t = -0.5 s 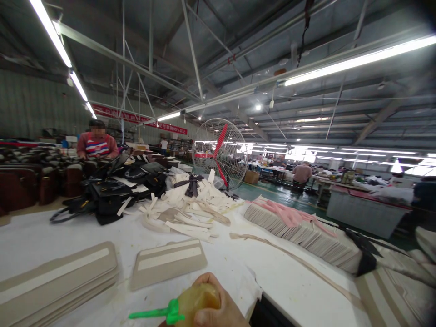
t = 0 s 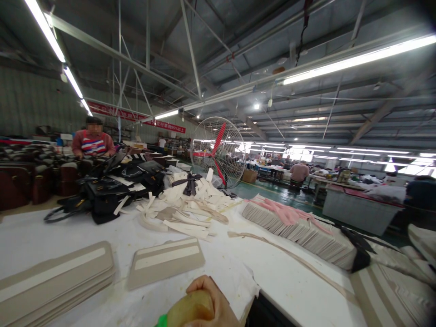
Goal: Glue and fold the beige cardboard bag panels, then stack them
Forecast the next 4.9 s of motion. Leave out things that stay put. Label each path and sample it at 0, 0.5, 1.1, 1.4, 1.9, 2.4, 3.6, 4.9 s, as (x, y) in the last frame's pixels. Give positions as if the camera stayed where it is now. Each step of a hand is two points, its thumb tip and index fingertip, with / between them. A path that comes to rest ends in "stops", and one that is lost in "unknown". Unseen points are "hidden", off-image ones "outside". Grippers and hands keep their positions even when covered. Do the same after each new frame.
glue bottle with green nozzle: (189, 310) outside outside outside outside outside outside outside
right hand: outside/(189, 298) outside/(187, 324) outside outside outside outside outside outside

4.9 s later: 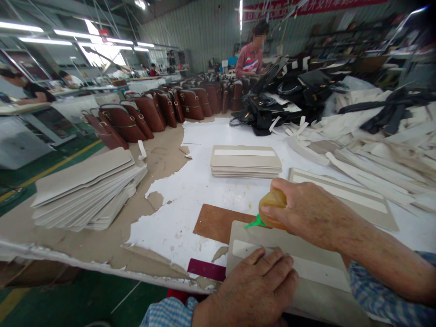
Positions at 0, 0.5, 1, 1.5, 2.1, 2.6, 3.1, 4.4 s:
glue bottle with green nozzle: (272, 207) (288, 210) (301, 213) (322, 217) (356, 227) (401, 242) (416, 246) (363, 227)
beige cardboard panel: (293, 271) (292, 273) (291, 271) (290, 269) (287, 267) stops
right hand: (268, 205)/(275, 201) (281, 209)/(290, 211) (295, 210)/(304, 211) (314, 213)/(328, 220) (344, 215)/(357, 226) (384, 224)/(399, 239) (395, 226)/(409, 241) (343, 217)/(341, 215)

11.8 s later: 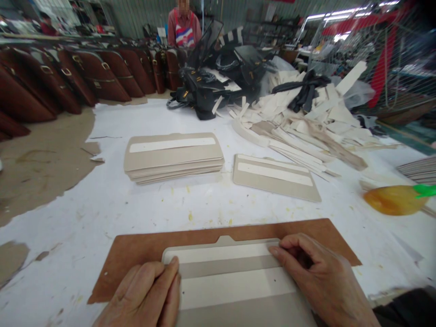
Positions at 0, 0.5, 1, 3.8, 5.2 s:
beige cardboard panel: (235, 291) (236, 291) outside (282, 179) (282, 180)
narrow white strip: (223, 253) (224, 252) (224, 255) (269, 163) hidden
right hand: (276, 245)/(282, 256) (272, 244)/(278, 255) (330, 261)/(314, 258) unknown

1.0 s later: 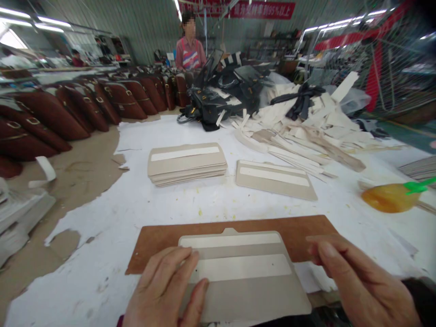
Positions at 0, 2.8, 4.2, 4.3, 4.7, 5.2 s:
beige cardboard panel: (240, 272) (279, 179) (275, 178) stops
narrow white strip: (230, 240) (270, 166) hidden hidden hidden hidden
left hand: (198, 281)/(199, 258) (245, 200)/(241, 180) (163, 178)/(156, 166) (165, 173)/(158, 164) (165, 174)/(161, 166) (154, 164)/(151, 162)

